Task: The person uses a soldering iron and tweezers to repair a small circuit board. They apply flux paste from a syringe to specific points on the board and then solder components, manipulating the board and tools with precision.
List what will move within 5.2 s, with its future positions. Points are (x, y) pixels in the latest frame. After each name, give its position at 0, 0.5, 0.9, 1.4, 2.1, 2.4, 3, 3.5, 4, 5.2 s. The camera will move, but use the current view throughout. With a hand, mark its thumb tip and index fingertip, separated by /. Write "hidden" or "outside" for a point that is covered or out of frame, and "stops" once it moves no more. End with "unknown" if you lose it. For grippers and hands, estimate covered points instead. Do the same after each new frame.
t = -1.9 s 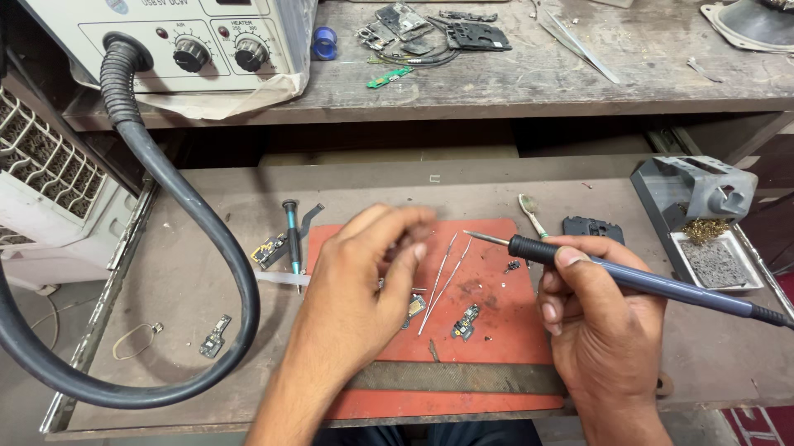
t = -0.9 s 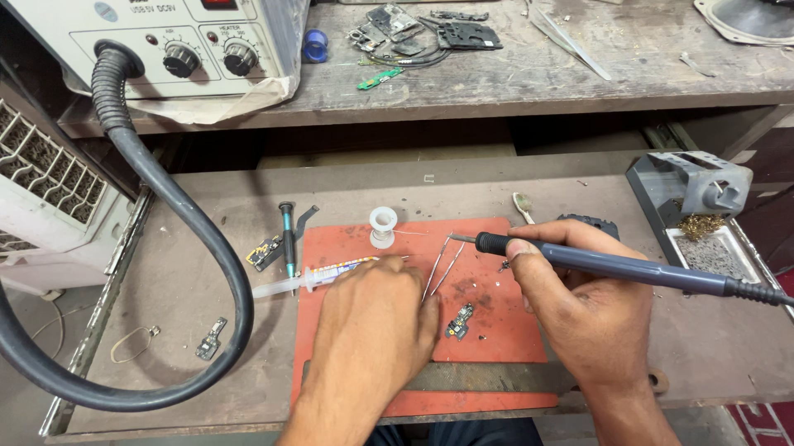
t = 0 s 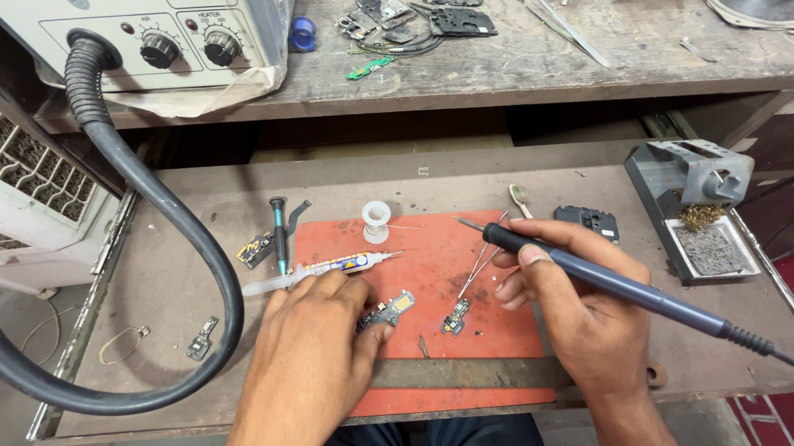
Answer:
blue soldering iron: (608, 281) (601, 288) (595, 293) (577, 306) (572, 295) (569, 294) (572, 290) (567, 293) stops
small circuit board with gold pad: (387, 311) (414, 279) (412, 280) (409, 286) (411, 289) (411, 289) (412, 288) (412, 288) hidden (414, 289)
left hand: (381, 331)/(367, 298) (399, 288)/(398, 257) (397, 296)/(393, 258) (408, 296)/(401, 262) (414, 303)/(407, 282) stops
right hand: (532, 251)/(515, 226) (528, 261)/(510, 239) (509, 267)/(504, 250) (480, 294)/(474, 270) (476, 292)/(473, 280) stops

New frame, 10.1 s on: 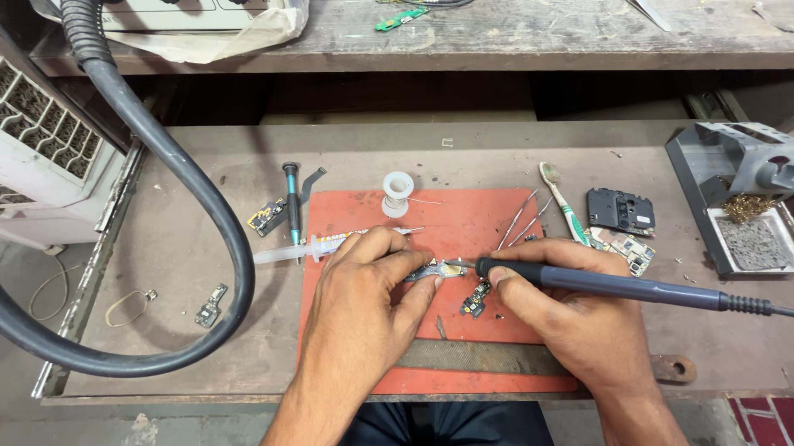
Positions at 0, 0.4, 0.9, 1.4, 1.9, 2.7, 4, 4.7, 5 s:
blue soldering iron: (602, 282) (601, 282) (601, 281) (604, 282) (623, 285) (621, 282) (620, 279) stops
right hand: (500, 277)/(499, 262) (501, 277)/(497, 261) (502, 275)/(499, 260) (504, 273)/(502, 258) (517, 269)/(514, 255) (518, 267)/(512, 256) (517, 265)/(513, 256) (517, 265)/(513, 257) (511, 269)/(507, 255)

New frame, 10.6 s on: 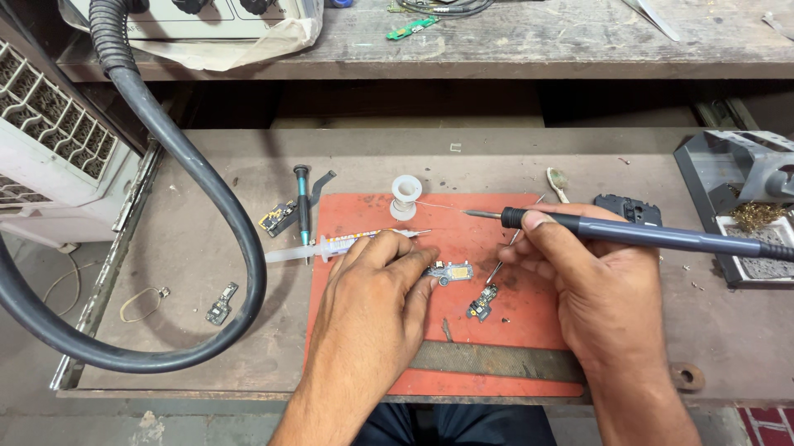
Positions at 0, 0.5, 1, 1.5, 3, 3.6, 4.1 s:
blue soldering iron: (630, 233) (618, 226) (619, 226) (618, 225) (663, 242) (660, 245) (689, 237)
small circuit board with gold pad: (447, 271) (446, 270) (447, 270) (447, 270) (450, 237) (450, 261) hidden
left hand: (430, 284)/(433, 253) (432, 281)/(434, 252) (431, 281)/(432, 252) (432, 282)/(434, 253) (459, 241)/(459, 223) (430, 272)/(429, 240) (496, 268)/(480, 254)
right hand: (538, 221)/(530, 217) (530, 210)/(522, 215) (529, 211)/(520, 217) (529, 210)/(519, 216) (571, 217)/(561, 214) (571, 222)/(558, 216) (597, 212)/(588, 204)

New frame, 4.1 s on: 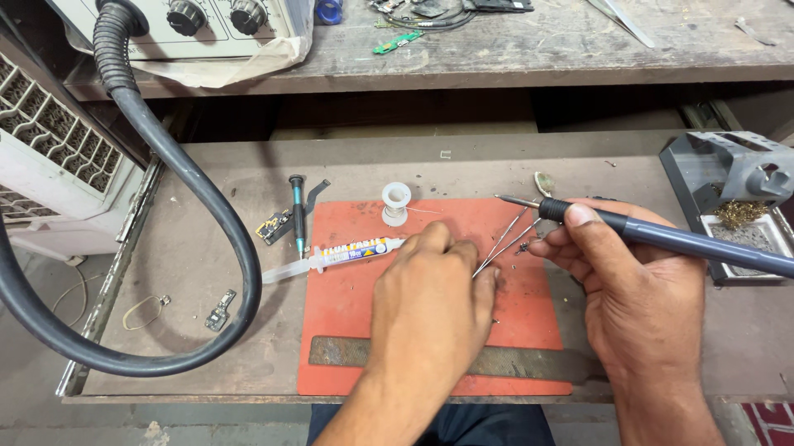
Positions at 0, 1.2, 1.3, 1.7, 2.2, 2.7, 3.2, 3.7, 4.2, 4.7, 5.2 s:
blue soldering iron: (670, 238) (676, 243) (688, 246) (680, 233) (607, 265) (602, 271) (597, 272) (595, 275) (593, 275) (589, 283) (584, 306)
metal tweezers: (504, 244) (393, 282) (390, 278) (372, 249) (366, 254) (382, 268) (384, 262) stops
left hand: (485, 271)/(471, 259) (408, 297)/(408, 280) (406, 293)/(405, 278) (392, 262)/(390, 247) (399, 276)/(388, 246) (416, 282)/(412, 265) (414, 277)/(412, 262) (415, 275)/(411, 256) (412, 275)/(406, 254) stops
right hand: (582, 215)/(573, 208) (594, 219)/(584, 208) (610, 218)/(605, 206) (600, 217)/(590, 206) (507, 259)/(499, 254) (500, 267)/(494, 263) (495, 268)/(490, 265) (493, 269)/(489, 267) (493, 271)/(488, 269) (489, 279)/(486, 270) (486, 301)/(477, 272)

